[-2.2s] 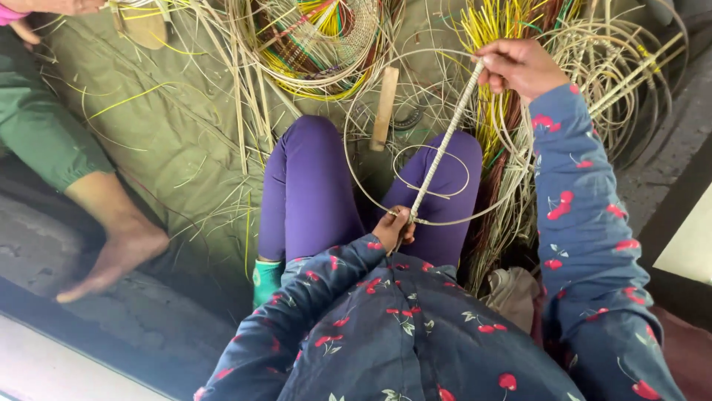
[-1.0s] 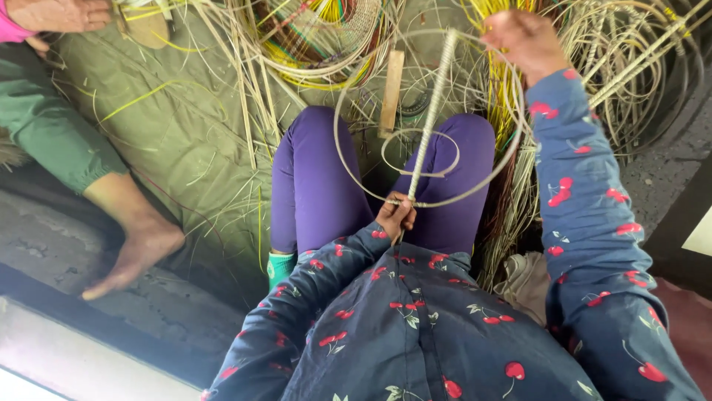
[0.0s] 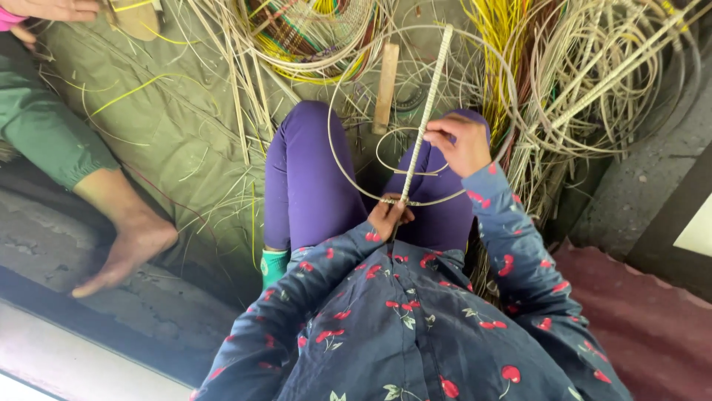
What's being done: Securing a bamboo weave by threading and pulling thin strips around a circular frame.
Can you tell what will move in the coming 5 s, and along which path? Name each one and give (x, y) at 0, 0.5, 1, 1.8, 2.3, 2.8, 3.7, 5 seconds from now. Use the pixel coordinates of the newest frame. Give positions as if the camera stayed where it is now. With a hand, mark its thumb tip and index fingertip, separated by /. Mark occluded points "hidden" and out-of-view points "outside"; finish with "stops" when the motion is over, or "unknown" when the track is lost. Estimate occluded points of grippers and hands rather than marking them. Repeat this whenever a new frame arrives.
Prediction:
bamboo hoop frame with wrapped cross stick: (427, 115) (413, 121) (412, 131) (396, 130) (399, 132) (351, 69) (396, 79) (373, 104)
left hand: (402, 202)/(404, 199) (403, 132)/(403, 125) (409, 138)/(400, 139) (388, 173)/(388, 132) (383, 187)/(391, 133) (362, 129)/(346, 78) (374, 149)/(372, 147) (393, 182)/(383, 181)
right hand: (422, 134)/(424, 128) (414, 132)/(417, 134) (412, 139)/(418, 141) (394, 188)/(403, 131) (401, 183)/(402, 135) (425, 173)/(444, 154) (400, 175)/(392, 169) (401, 172)/(410, 165)

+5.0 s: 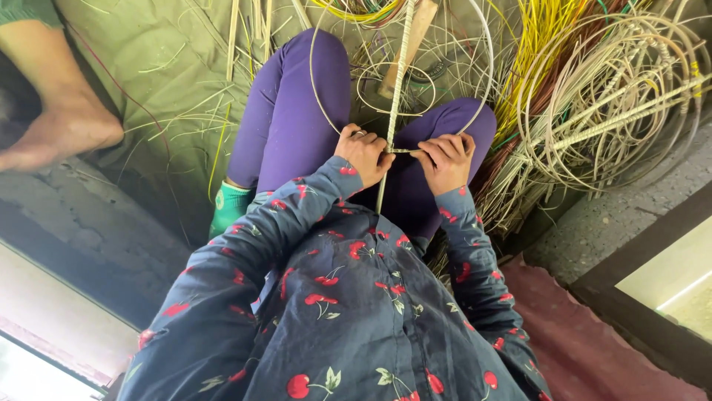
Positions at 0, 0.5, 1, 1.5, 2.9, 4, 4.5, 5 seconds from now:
bamboo hoop frame with wrapped cross stick: (402, 61) (401, 61) (409, 56) (442, 64) (410, 66) (419, 93) (431, 131) (569, 83)
left hand: (390, 155)/(379, 151) (388, 154)/(379, 148) (392, 152)/(382, 145) (386, 121)/(383, 104) (371, 151)/(363, 148) (296, 73)/(271, 52) (344, 66)/(346, 35) (449, 65)/(457, 47)
right hand: (407, 149)/(419, 145) (406, 145)/(418, 142) (405, 142)/(421, 140) (416, 162)/(402, 159) (389, 169)/(406, 141) (408, 188)/(421, 161) (502, 178)/(487, 166) (551, 225)/(591, 226)

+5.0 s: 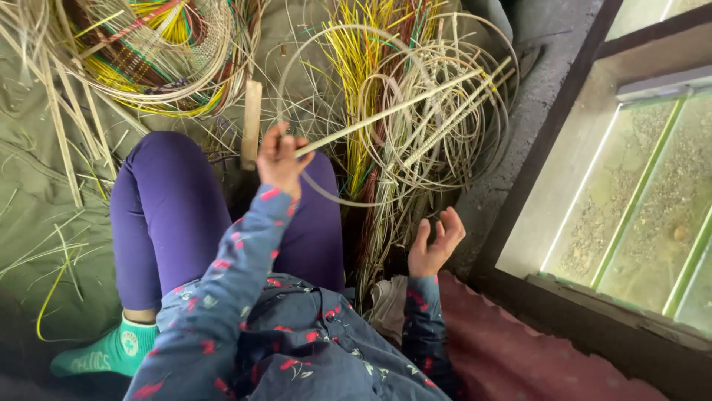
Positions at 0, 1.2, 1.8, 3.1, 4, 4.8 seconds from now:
bamboo hoop frame with wrapped cross stick: (365, 120) (434, 122) (432, 133) stops
bundle of bamboo rings: (156, 42) (156, 42) (156, 42) (114, 56) (145, 116) (130, 233)
left hand: (284, 137)/(284, 122) (384, 162)/(375, 173) (246, 209)/(245, 214) (177, 111)/(161, 89) (160, 173)/(169, 169) (206, 271)/(193, 270)
right hand: (425, 222)/(450, 210) (383, 230)/(385, 221) (356, 228)/(355, 218) (357, 241)/(350, 221) (333, 254)/(339, 234) (359, 210)/(367, 198)

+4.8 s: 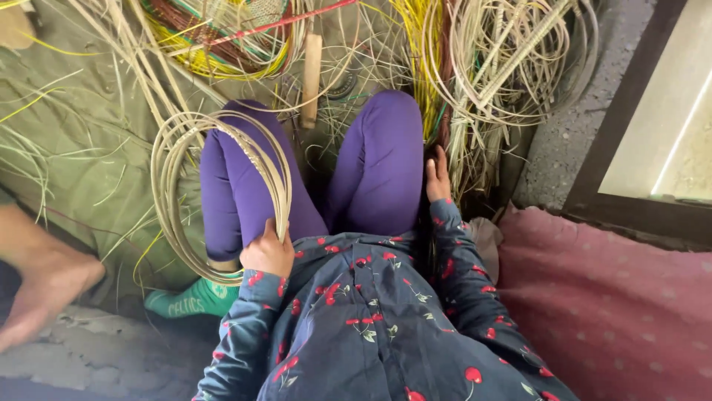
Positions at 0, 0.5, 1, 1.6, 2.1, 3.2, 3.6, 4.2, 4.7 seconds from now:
long thin bamboo strip: (323, 96) (323, 96) (335, 101) (368, 160) (351, 132) (404, 121) (400, 116) (394, 119) (404, 114)
left hand: (287, 226)/(276, 226) (291, 225)/(278, 226) (290, 219)/(279, 213) (313, 188)/(337, 179) (307, 167)/(324, 176) (336, 193)/(341, 196) (344, 181)/(350, 180) (344, 182)/(352, 179) (353, 199)/(355, 201)
right hand: (431, 156)/(440, 142) (353, 124)/(361, 107) (342, 125)/(343, 120) (316, 239)/(312, 232) (322, 269)/(320, 254) (399, 109)/(391, 111) (357, 166)/(358, 154) (377, 141)/(377, 135) (379, 136)/(387, 129)

